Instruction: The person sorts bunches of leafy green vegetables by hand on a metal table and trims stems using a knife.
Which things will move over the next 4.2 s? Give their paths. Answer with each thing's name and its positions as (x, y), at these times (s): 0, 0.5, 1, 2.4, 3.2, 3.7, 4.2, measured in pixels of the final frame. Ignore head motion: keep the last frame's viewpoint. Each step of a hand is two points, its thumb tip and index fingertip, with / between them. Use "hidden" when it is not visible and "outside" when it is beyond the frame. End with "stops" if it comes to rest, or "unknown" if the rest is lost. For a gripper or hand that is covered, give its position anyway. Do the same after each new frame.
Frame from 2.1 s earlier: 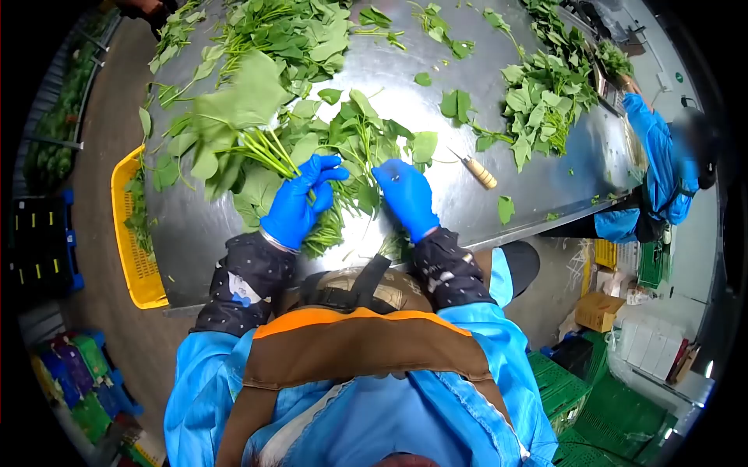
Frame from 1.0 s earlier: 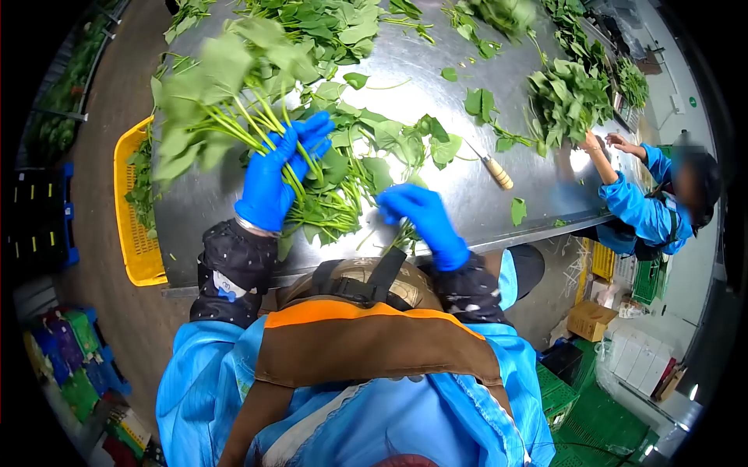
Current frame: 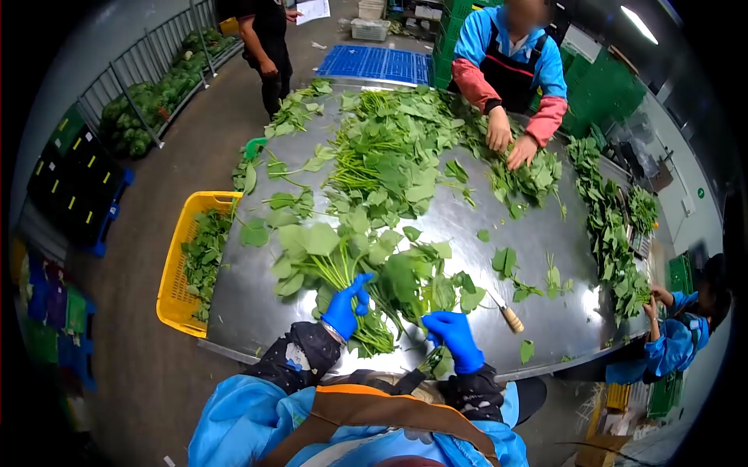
bunch of leafy greens: (324, 263) (348, 266) (387, 265) (373, 259) (381, 283) (299, 249) (346, 274)
left hand: (361, 281)/(372, 278) (391, 292)/(397, 288) (417, 307)/(428, 305) (406, 285)/(414, 286) (407, 301)/(424, 315) (320, 264)/(334, 268) (389, 295)/(394, 292)
right hand: (429, 318)/(427, 326) (447, 317)/(446, 326) (421, 331)/(413, 334) (459, 325)/(454, 317) (398, 337)/(408, 336) (401, 324)/(406, 322) (458, 309)/(455, 304)

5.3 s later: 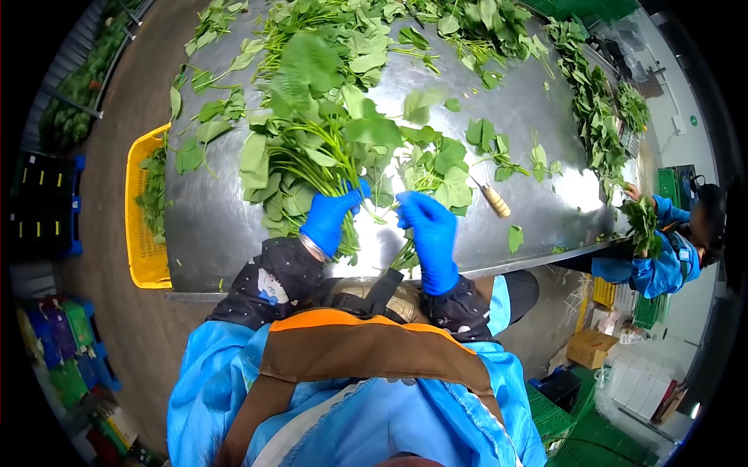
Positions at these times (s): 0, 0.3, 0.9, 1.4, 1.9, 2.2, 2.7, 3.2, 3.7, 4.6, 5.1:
bunch of leafy greens: (313, 152) (325, 162) (325, 160) (330, 164) (253, 131) (225, 149) (233, 152) (309, 157) (356, 156) (328, 135) (266, 136)
left hand: (361, 191)/(362, 184) (366, 199)/(368, 200) (366, 197)/(368, 197) (349, 194)/(373, 198) (298, 154)/(311, 143) (261, 164)/(273, 151) (281, 160)/(289, 148) (367, 188)/(373, 185) (387, 201)/(404, 185) (372, 177)/(375, 166) (310, 143)/(316, 142)
right hand: (403, 204)/(400, 199) (369, 223)/(374, 216) (383, 222)/(382, 212) (369, 231)/(355, 239) (371, 211)/(373, 217) (351, 234)/(356, 226) (473, 196)/(470, 188) (478, 206)/(477, 194) (408, 220)/(401, 216) (417, 213)/(425, 203) (391, 275)/(391, 267)

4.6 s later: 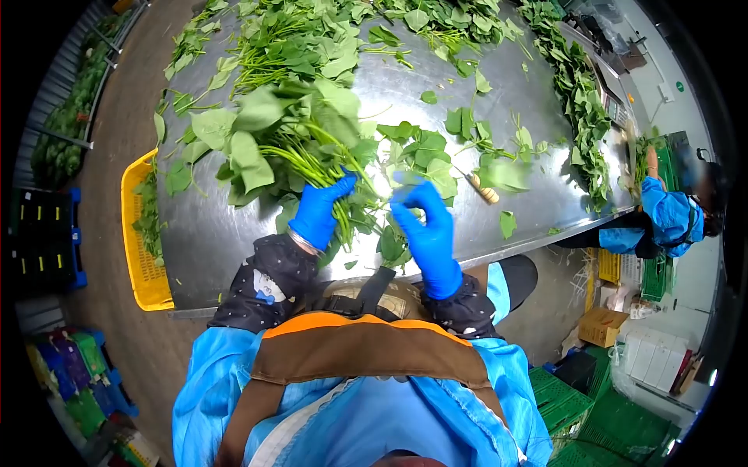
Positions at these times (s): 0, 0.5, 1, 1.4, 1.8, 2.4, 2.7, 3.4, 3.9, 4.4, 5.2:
bunch of leafy greens: (292, 142) (238, 151) (260, 146) (281, 151) (343, 163) (357, 149) (446, 165) (521, 85) (557, 163) (550, 170) (550, 170)
small bunch of leafy greens: hidden hidden hidden hidden hidden hidden hidden hidden hidden (320, 177) (302, 186)
left hand: (348, 178)/(350, 167) (286, 152)/(292, 151) (292, 168)/(296, 155) (322, 166)/(331, 155) (379, 201)/(391, 190) (401, 210)/(405, 201) (443, 259)/(446, 219) (401, 230)/(405, 230) (397, 235)/(401, 233) (311, 216)/(314, 205) (304, 258)/(301, 252)
right hand: (393, 208)/(400, 198) (377, 272)/(377, 265) (389, 195)/(398, 206) (461, 204)/(448, 219) (407, 229)/(396, 242) (402, 217)/(414, 194) (446, 200)/(451, 190) (537, 123)/(543, 118) (552, 193)/(575, 187) (427, 208)/(421, 200) (345, 215)/(351, 202)

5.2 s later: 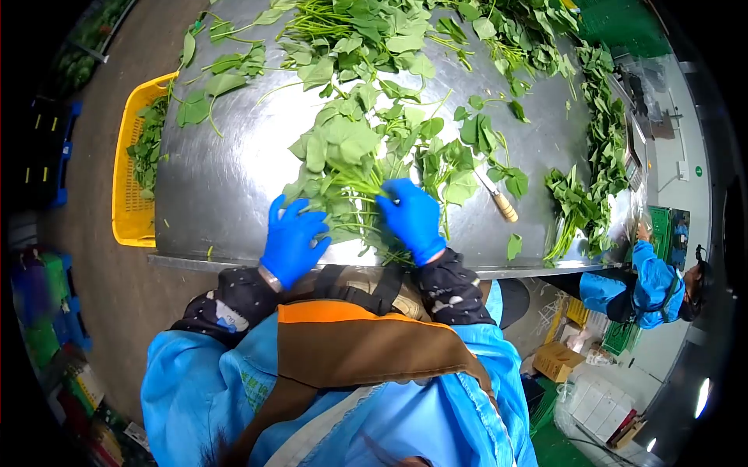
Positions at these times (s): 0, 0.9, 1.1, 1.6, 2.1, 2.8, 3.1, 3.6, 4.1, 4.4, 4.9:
small bunch of leafy greens: (351, 158) (473, 119) (265, 180) (296, 155) (248, 118) (319, 141) (328, 148) (342, 140) (301, 132) (334, 142) (338, 144)
left hand: (325, 234)/(323, 227) (308, 212)/(304, 183) (324, 186)/(348, 173) (329, 179)/(341, 165) (302, 138)/(324, 120) (374, 172)/(390, 165) (367, 163)/(390, 160) (369, 172)/(388, 159) (324, 132)/(344, 112) (368, 166)/(383, 150) (381, 187)/(388, 178)
right hand: (380, 200)/(389, 187) (434, 173)/(434, 165) (361, 193)/(356, 191) (376, 165)/(382, 163) (482, 113)/(490, 99) (438, 152)/(435, 137) (400, 168)/(389, 154) (390, 190)/(379, 183) (387, 224)/(382, 206) (374, 204)/(375, 191) (399, 202)/(419, 174)

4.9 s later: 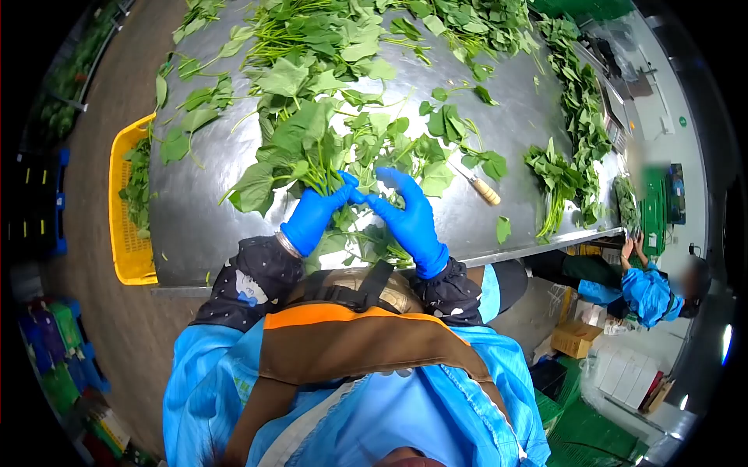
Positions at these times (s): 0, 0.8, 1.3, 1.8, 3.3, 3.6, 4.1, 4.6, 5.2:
small bunch of leafy greens: (304, 158) (554, 174) (544, 183) stops
large bundle of leafy greens: hidden hidden hidden (317, 51) (332, 17) (329, 15) (337, 28) (338, 33) outside
wooden-handled knife: (479, 186) (479, 186) (479, 186) (479, 186) (463, 177) (466, 179) stops
left hand: (349, 191)/(355, 181) (389, 238)/(395, 232) (328, 200)/(315, 208) (232, 191)/(229, 182) (309, 23)/outside (304, 34)/(305, 12) (305, 38)/(305, 34) (316, 45)/(323, 30) outside
right hand: (367, 201)/(382, 172) (543, 198)/(555, 200) (538, 217)/(556, 209) (420, 220)/(431, 197) (463, 182)/(473, 171) (463, 181)/(474, 170) (465, 182)/(476, 170) (467, 184)/(479, 173) (467, 187)/(478, 177)

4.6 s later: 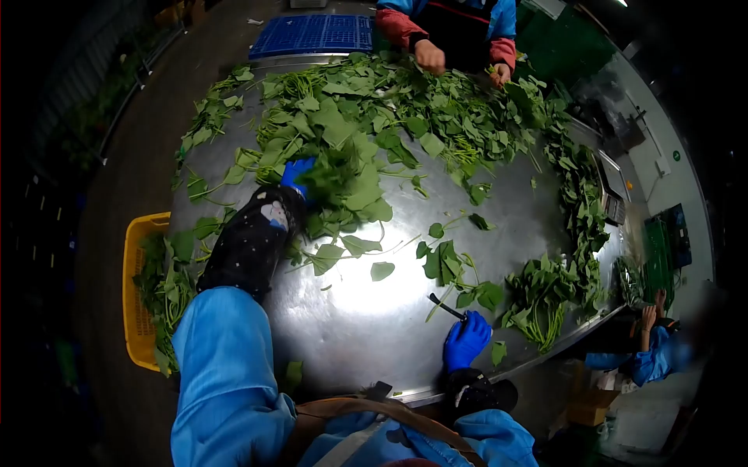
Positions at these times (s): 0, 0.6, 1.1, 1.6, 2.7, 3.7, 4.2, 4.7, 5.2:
large bundle of leafy greens: (337, 169) (302, 159) (319, 304) (299, 303) (310, 296) (327, 292) (325, 282) (326, 289) (325, 296)
handful of leafy stems: hidden hidden (365, 319) (408, 315) (436, 302) (541, 311) stops
left hand: (315, 187)/(321, 169) (284, 156)/(301, 152) (331, 333)/(341, 327) (324, 357)/(331, 349) (339, 336)/(340, 326) (330, 344)/(329, 332) (327, 359)/(327, 353) (366, 412)/(373, 386) (341, 378)/(370, 318)
right hand: (460, 325)/(471, 314) (460, 329)/(470, 319) (370, 374)/(373, 360) (439, 369)/(435, 357) (448, 373)/(457, 359) (363, 352)/(358, 330) (338, 383)/(373, 325) (373, 353)/(380, 320) (370, 353)/(369, 335)

